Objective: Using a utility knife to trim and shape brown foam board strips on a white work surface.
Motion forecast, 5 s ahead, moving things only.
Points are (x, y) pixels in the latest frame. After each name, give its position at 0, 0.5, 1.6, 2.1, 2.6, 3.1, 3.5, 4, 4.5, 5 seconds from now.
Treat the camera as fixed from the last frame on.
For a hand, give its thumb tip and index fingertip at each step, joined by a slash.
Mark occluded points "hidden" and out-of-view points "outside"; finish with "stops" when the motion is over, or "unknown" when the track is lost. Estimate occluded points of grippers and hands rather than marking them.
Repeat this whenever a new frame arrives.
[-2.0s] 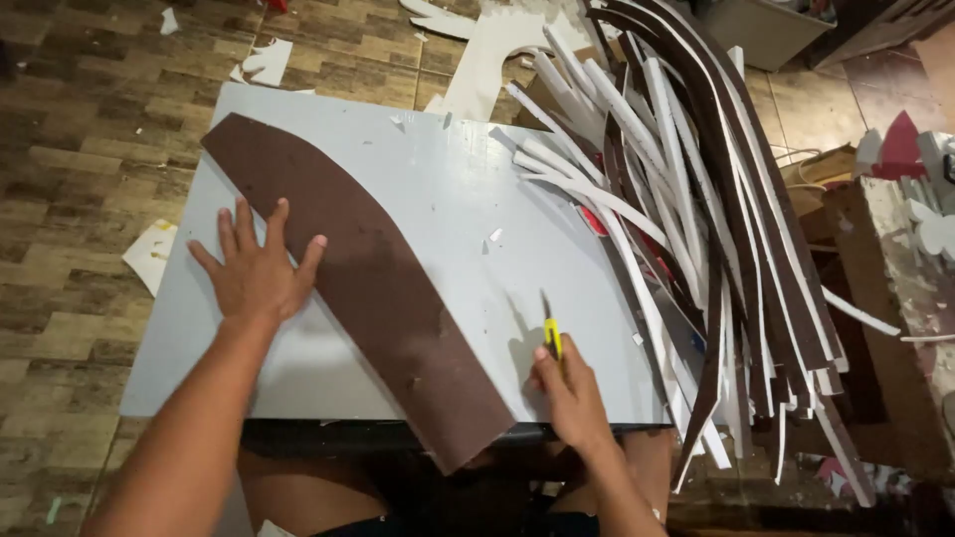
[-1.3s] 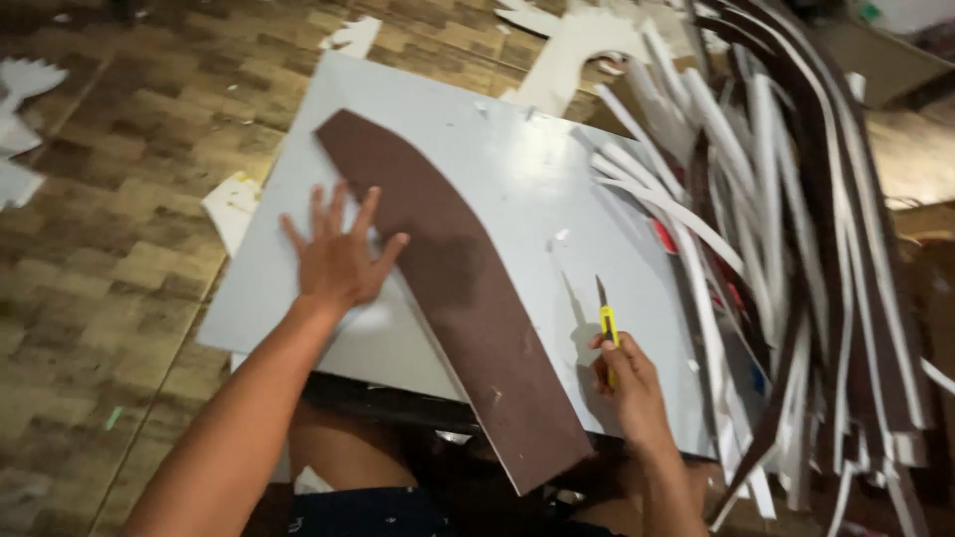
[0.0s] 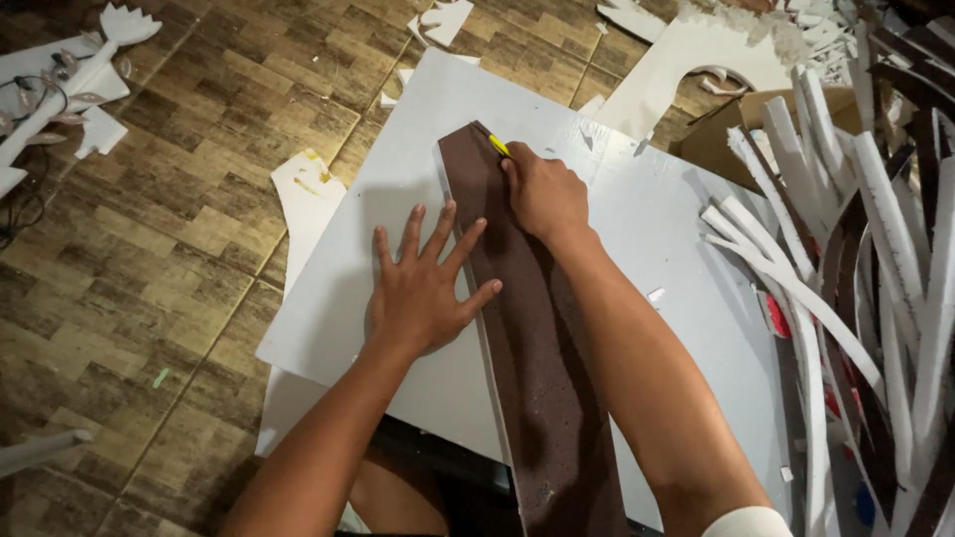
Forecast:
brown curved foam board: (534, 328) (534, 325) (528, 322) (531, 322) (533, 325) (534, 325) (539, 322) (539, 321) (534, 313) (528, 275)
yellow utility knife: (497, 145) (496, 143) (497, 143) (516, 160) (534, 179) (555, 212) (565, 235) (580, 268) (598, 326) (586, 274)
left hand: (498, 282)/(480, 223) (497, 280)/(479, 221) (496, 277)/(476, 217) (495, 275)/(476, 215) (493, 274)/(475, 214) (496, 275)/(478, 215) (499, 271)/(479, 212) (504, 273)/(480, 211) (501, 275)/(476, 210) (514, 297)/(487, 219)
right hand: (509, 165)/(509, 153) (511, 163)/(509, 152) (518, 161)/(522, 160) (539, 183)/(543, 181) (558, 211)/(560, 203) (573, 243)/(573, 238) (577, 263)/(581, 261) (594, 304)/(597, 299) (608, 357)/(610, 367) (600, 308)/(598, 308)

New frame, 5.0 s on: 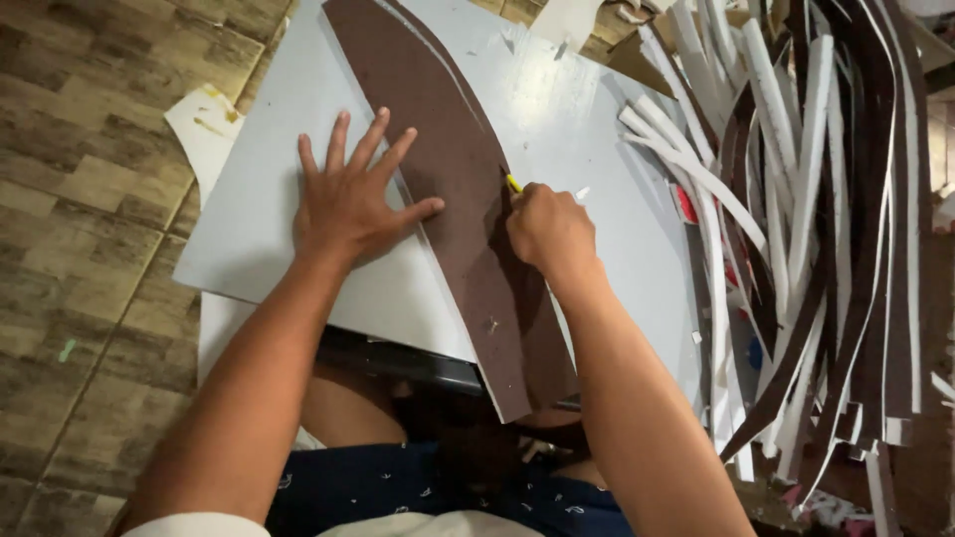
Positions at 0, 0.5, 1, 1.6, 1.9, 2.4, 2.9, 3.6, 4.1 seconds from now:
brown curved foam board: (455, 186) (460, 191) (461, 187) (450, 160) (444, 151) (452, 149) (437, 132) (455, 134) (455, 134)
yellow utility knife: (512, 183) (524, 220) (546, 291) (552, 294) (551, 284) (580, 369) (565, 213) outside outside
thin brown foam strip: hidden hidden (518, 166) (518, 166) (518, 166) (518, 166) (507, 127) outside (921, 185)
left hand: (442, 208)/(408, 134) (440, 201)/(405, 130) (435, 199)/(402, 129) (428, 191)/(395, 119) (431, 198)/(397, 127) (433, 200)/(397, 127) (438, 197)/(408, 127) (450, 199)/(417, 129) (453, 199)/(417, 131)
right hand: (527, 214)/(527, 217) (536, 243)/(538, 256) (559, 316)/(562, 323) (563, 317)/(568, 334) (560, 307)/(568, 323) (590, 393)/(589, 405) (534, 250)/(561, 251) outside outside

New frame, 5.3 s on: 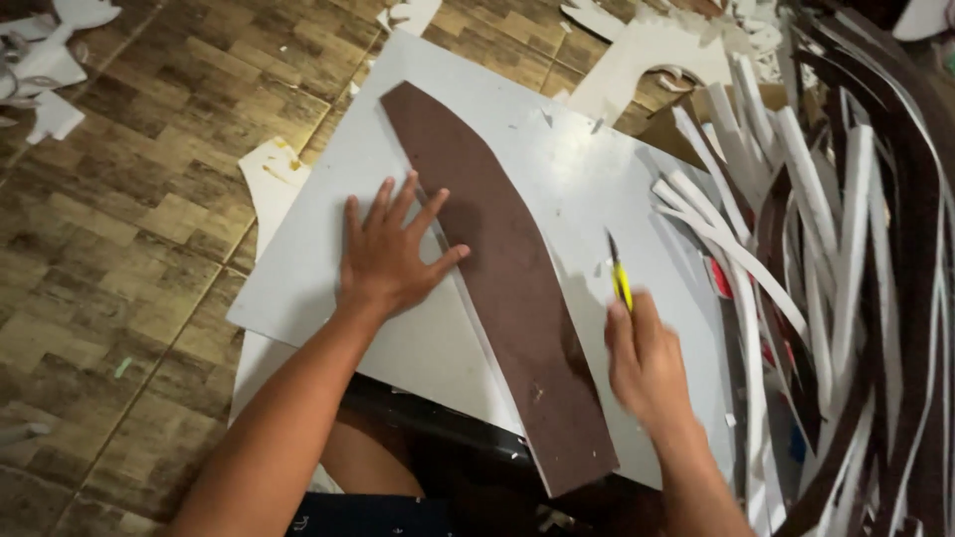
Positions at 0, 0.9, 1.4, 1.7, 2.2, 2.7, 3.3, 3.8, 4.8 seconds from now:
yellow utility knife: (621, 280) (442, 113) (441, 114) (437, 104) (442, 112) (460, 124) (480, 147) (501, 173) (533, 235)
right hand: (613, 302)/(611, 331) (455, 133)/(453, 120) (457, 130)/(452, 125) (459, 127)/(455, 122) (463, 127)/(464, 124) (484, 150)/(485, 142) (504, 173)/(502, 170) (520, 198)/(520, 194) (546, 262)/(545, 267)

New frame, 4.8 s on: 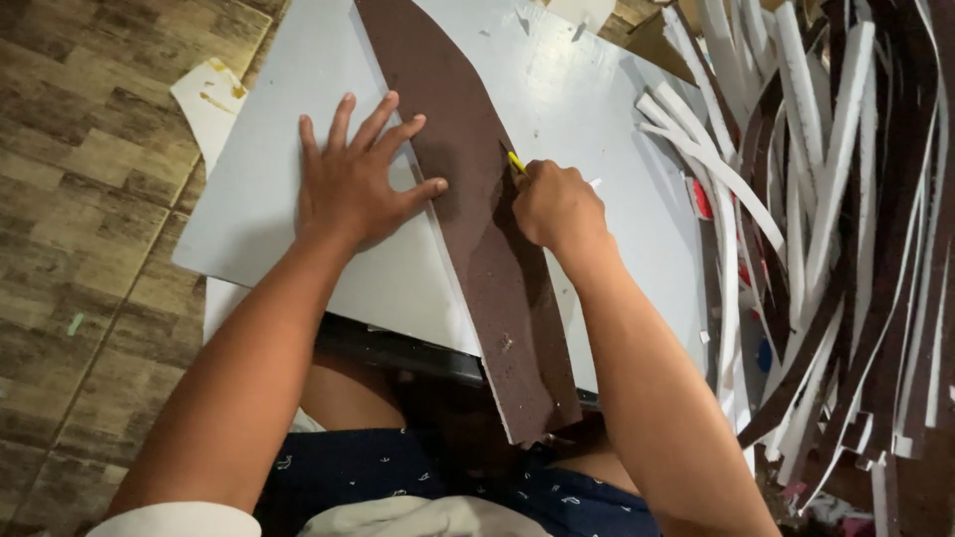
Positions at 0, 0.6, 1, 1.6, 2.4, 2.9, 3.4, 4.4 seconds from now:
brown curved foam board: (477, 201) (479, 194) (455, 153) (456, 158) (466, 163) (464, 155) (455, 149) (477, 185)
yellow utility knife: (515, 161) (539, 219) (505, 155) (515, 185) (556, 305) (576, 373) (599, 298) (745, 223)
thin brown foam strip: hidden hidden hidden hidden hidden hidden (499, 139) (675, 90)
left hand: (442, 186)/(413, 118) (442, 189)/(415, 122) (450, 201)/(417, 122) (447, 192)/(417, 120) (446, 189)/(415, 117) (441, 186)/(415, 118) (441, 186)/(410, 114) (463, 204)/(451, 134)
right hand: (530, 190)/(528, 197) (550, 246)/(555, 260) (518, 178)/(527, 188) (526, 211)/(532, 222) (571, 334)/(573, 342) (587, 405)/(588, 420) (585, 322)/(585, 315) (721, 239)/(755, 225)

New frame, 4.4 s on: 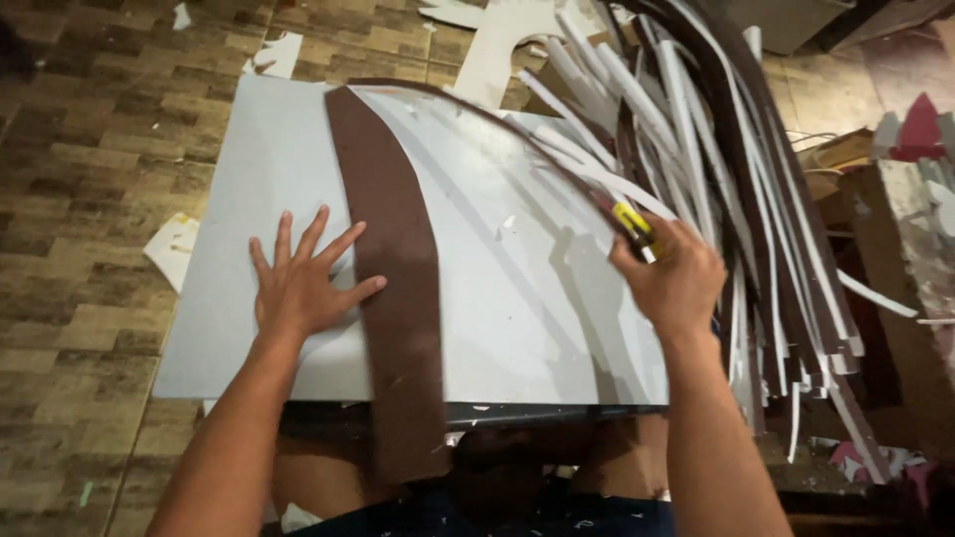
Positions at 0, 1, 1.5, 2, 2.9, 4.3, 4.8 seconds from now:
brown curved foam board: (394, 261) (381, 270) (381, 267) (382, 269) (381, 267) (375, 257) (384, 278)
yellow utility knife: (631, 224) (892, 260) (858, 265) (915, 262) (868, 250) (434, 298) (481, 329)
thin brown foam strip: (525, 136) (810, 172) (801, 172) (861, 115) (803, 164) hidden hidden
left hand: (384, 282)/(360, 225) (365, 274)/(343, 224) (366, 276)/(346, 225) (365, 275)/(343, 225) (361, 275)/(342, 224) (357, 260)/(331, 223) (355, 264)/(316, 228)
right hand: (618, 244)/(639, 223) (876, 286)/(870, 278) (849, 284)/(840, 280) (876, 284)/(885, 273) (861, 274)/(870, 270) (414, 337)/(443, 326) (477, 399)/(502, 340)

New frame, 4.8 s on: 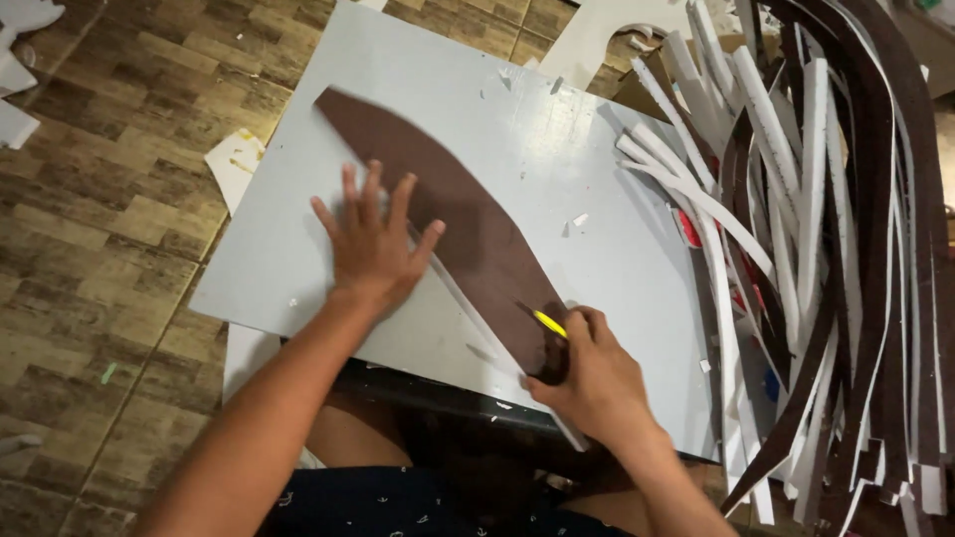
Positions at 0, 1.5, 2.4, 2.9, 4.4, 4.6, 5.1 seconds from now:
yellow utility knife: (549, 322) (364, 138) (360, 127) (367, 134) (464, 184) (478, 195) (512, 232)
left hand: (437, 224)/(408, 179) (435, 229)/(374, 172) stops
right hand: (530, 390)/(568, 338) (388, 152)/(381, 144) (391, 132)/(384, 129) (398, 144)/(404, 140) (494, 203)/(492, 201) (503, 216)/(505, 212) (530, 254)/(546, 257)

